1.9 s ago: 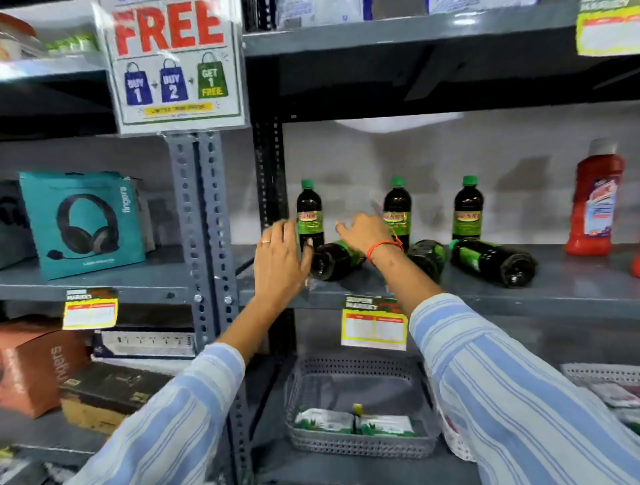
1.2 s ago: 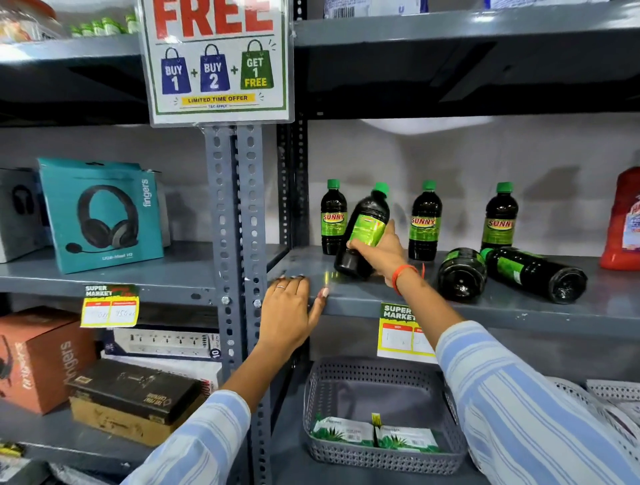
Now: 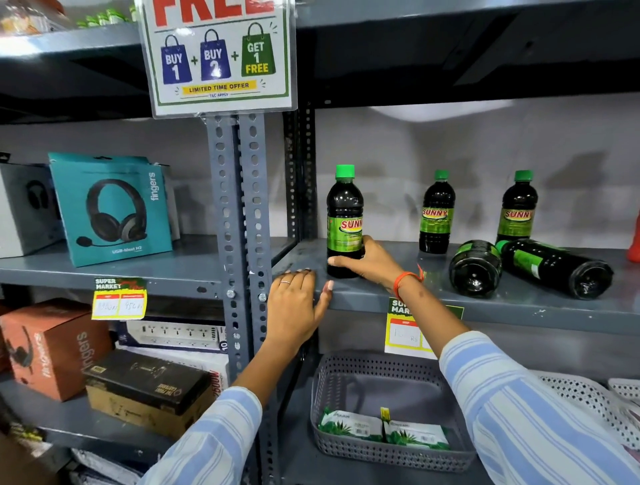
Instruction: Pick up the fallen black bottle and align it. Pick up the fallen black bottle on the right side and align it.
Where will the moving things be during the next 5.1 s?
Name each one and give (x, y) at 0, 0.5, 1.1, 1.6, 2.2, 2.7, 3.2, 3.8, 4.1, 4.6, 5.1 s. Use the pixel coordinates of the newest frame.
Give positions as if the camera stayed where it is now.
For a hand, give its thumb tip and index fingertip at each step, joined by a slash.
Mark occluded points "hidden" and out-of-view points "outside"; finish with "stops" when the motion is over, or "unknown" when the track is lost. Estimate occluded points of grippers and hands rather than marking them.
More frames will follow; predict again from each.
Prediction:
black Sunny bottle with green cap: (475, 267) (475, 267) (475, 267) (475, 267) (475, 267) (473, 253) (481, 228) stops
left hand: (326, 280)/(307, 282) (325, 281)/(307, 282) (329, 282)/(306, 279) (337, 282)/(303, 274) (428, 282)/(394, 255) (432, 297)/(405, 290) stops
right hand: (331, 262)/(342, 245) (330, 265)/(347, 238) (329, 266)/(336, 247) (326, 260)/(336, 244) (443, 237)/(478, 230) (464, 240)/(482, 243) (471, 264)/(475, 245) (452, 262)/(473, 252) (457, 274)/(468, 253) (451, 270)/(469, 252) (460, 268)/(470, 252)

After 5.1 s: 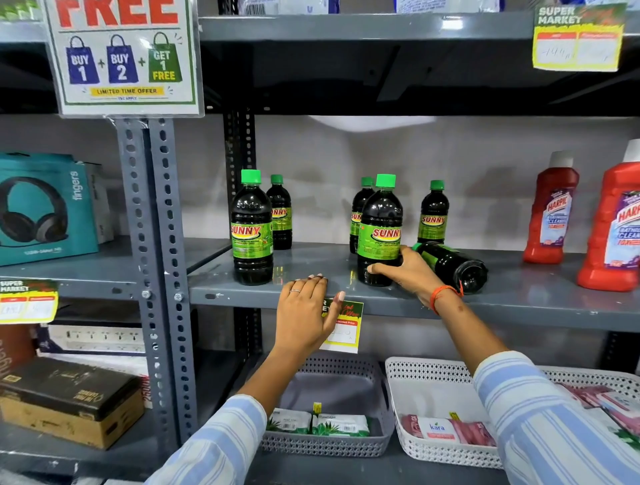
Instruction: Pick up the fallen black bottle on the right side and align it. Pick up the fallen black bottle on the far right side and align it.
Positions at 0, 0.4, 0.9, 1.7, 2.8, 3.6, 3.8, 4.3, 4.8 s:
black Sunny bottle with green cap: (452, 266) (452, 266) (452, 266) (449, 265) (465, 238) stops
left hand: (337, 292)/(321, 287) (339, 289)/(321, 288) (339, 293)/(318, 285) (442, 298)/(418, 297) stops
right hand: (365, 270)/(376, 255) (361, 271)/(370, 255) (361, 275)/(374, 254) (438, 267)/(453, 266) (454, 274)/(478, 253) (454, 273)/(464, 265) (460, 273)/(465, 264) (452, 277)/(459, 264) (456, 274)/(460, 260)

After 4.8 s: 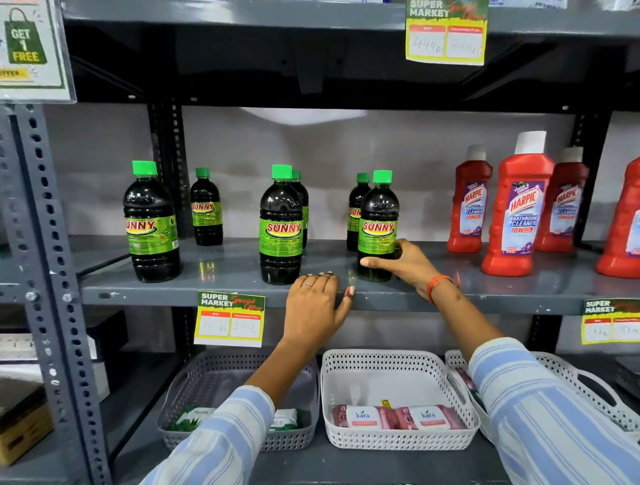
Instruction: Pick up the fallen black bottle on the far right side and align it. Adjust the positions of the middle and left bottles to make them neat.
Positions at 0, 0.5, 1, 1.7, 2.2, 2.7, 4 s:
black Sunny bottle with green cap: (151, 224) (151, 224) (151, 224) (151, 224) (151, 224) (151, 224) (136, 221)
left hand: (347, 287)/(329, 286) (355, 284)/(332, 288) (393, 273)/(373, 260) (376, 255)/(351, 232) (283, 277)/(269, 248) (282, 266)/(269, 245) (146, 271)/(114, 260)
right hand: (361, 264)/(371, 250) (366, 262)/(370, 249) (392, 233)/(379, 240) (407, 217)/(424, 209) (293, 230)/(293, 227) (296, 220)/(316, 216) (142, 229)/(162, 231)

